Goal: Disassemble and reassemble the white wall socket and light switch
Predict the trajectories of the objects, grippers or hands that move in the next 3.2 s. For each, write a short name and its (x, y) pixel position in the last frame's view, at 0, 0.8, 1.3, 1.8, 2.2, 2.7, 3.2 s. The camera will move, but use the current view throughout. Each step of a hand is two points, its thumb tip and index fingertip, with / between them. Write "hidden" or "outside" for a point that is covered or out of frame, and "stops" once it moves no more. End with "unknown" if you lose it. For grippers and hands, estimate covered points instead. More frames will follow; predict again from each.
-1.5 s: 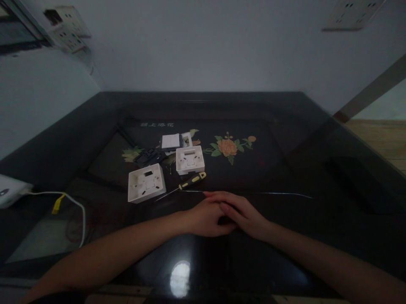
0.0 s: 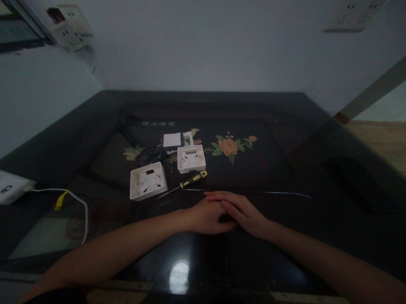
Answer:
left hand: (231, 225)/(240, 219) (232, 225)/(240, 219) (232, 225)/(238, 220) (232, 225)/(239, 220) (231, 225)/(239, 220) (232, 225)/(237, 221) (190, 160)/(199, 156)
right hand: (221, 203)/(206, 200) (221, 203)/(206, 200) (220, 204)/(205, 201) (221, 203)/(206, 201) (221, 203)/(206, 201) (221, 203)/(206, 200) (228, 183)/(218, 182)

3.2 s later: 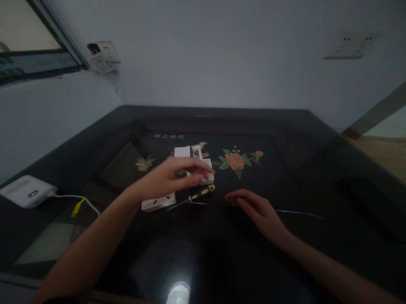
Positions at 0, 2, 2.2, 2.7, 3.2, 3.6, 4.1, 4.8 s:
white square mounting box: (205, 167) (246, 190) (252, 192) stops
yellow and black screwdriver: (195, 196) (195, 196) (195, 196) (246, 268) (270, 218) (268, 216) stops
socket module with white face and dark frame: (165, 169) (165, 169) (165, 169) (165, 169) (165, 169) (165, 169) (221, 180) (201, 169)
light switch module with white rocker: (182, 152) (233, 163) stops
white cover frame: (197, 151) (246, 162) (248, 167) stops
right hand: (236, 200)/(227, 198) (238, 172)/(236, 164) (255, 189)/(250, 177) (261, 261)/(253, 253) (282, 217)/(274, 210) (278, 218)/(272, 204) (280, 210)/(273, 201) (278, 204)/(271, 200)

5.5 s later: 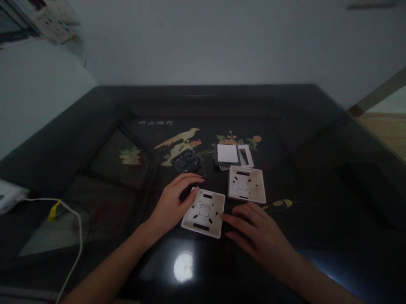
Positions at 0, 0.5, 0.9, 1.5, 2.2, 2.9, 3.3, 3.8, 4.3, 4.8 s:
white square mounting box: (204, 212) (210, 220) (218, 225) (225, 227) (221, 229) stops
socket module with white face and dark frame: (186, 161) (186, 161) (186, 161) (186, 161) (190, 161) (184, 183) (183, 187) stops
light switch module with white rocker: (227, 154) (227, 154) (227, 154) (227, 154) (227, 154) (224, 153) (225, 143) (194, 151) (195, 149) (202, 140)
left hand: (196, 187)/(205, 182) (197, 201)/(205, 196) (201, 206)/(210, 196) (194, 197)/(204, 193) (196, 166)/(193, 151) (167, 164)/(192, 161) (170, 168)/(191, 165) stops
right hand: (228, 229)/(219, 218) (233, 235)/(226, 222) (236, 237)/(234, 231) (241, 229)/(240, 228) (237, 233)/(235, 234) (220, 165)/(211, 144) (217, 153)/(211, 136) (188, 160)/(183, 148) (192, 159)/(186, 148) (197, 138)/(199, 131)

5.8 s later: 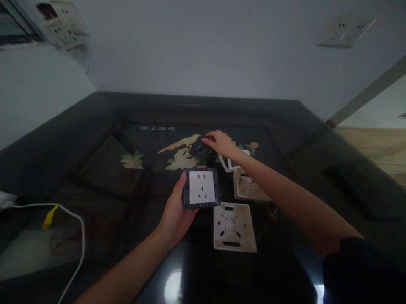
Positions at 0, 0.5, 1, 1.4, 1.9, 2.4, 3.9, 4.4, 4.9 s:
socket module with white face and dark frame: (202, 187) (215, 205) (260, 201) (239, 224) (234, 227) (234, 226) (234, 223) stops
left hand: (187, 173)/(201, 170) (205, 182)/(217, 181) (217, 192)/(220, 185) (221, 201)/(229, 197) (222, 202)/(231, 201) (224, 205)/(230, 202) (220, 203)/(226, 201) stops
right hand: (202, 141)/(203, 136) (224, 236)/(220, 190) (266, 225)/(264, 182) (247, 251)/(243, 206) (244, 256)/(237, 209) (243, 257)/(237, 207) (243, 244)/(240, 201) (249, 240)/(241, 200) (248, 240)/(241, 201)

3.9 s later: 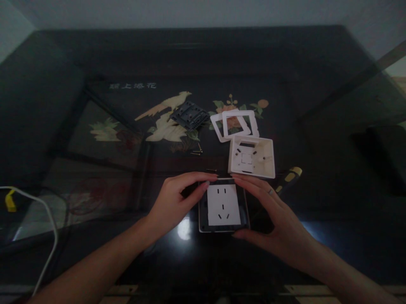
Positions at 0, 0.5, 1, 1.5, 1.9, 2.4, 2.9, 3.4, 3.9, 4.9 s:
left hand: (208, 182)/(216, 178) (206, 182)/(217, 179) (207, 182)/(218, 180) (207, 181)/(218, 179) (229, 235)/(230, 178) (227, 230)/(231, 180) (228, 232)/(231, 180) (228, 229)/(229, 179) (220, 207)/(228, 179) (219, 206)/(228, 179)
right hand: (233, 225)/(233, 181) (240, 222)/(235, 179) (239, 222)/(234, 181) (242, 233)/(232, 185) (243, 223)/(234, 183) stops

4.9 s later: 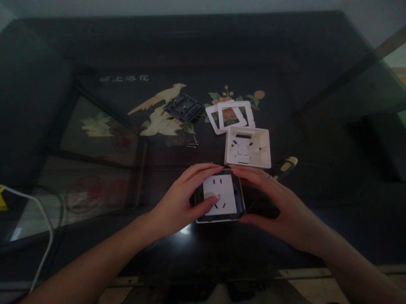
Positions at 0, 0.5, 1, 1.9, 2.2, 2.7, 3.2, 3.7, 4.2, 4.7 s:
left hand: (216, 197)/(224, 171) (217, 198)/(224, 166) (217, 200)/(220, 158) (219, 201)/(222, 171) (220, 201)/(220, 168) (221, 201)/(222, 171) (221, 200)/(222, 171) (219, 199)/(223, 172) (199, 172)/(208, 163) (187, 162)/(197, 156)
right hand: (241, 212)/(231, 173) (240, 212)/(231, 174) (242, 211)/(230, 171) (240, 211)/(230, 179) (241, 213)/(231, 180) (240, 213)/(229, 180) (240, 212)/(230, 183) (239, 212)/(228, 183) (247, 165)/(234, 159) (210, 156)/(210, 159)

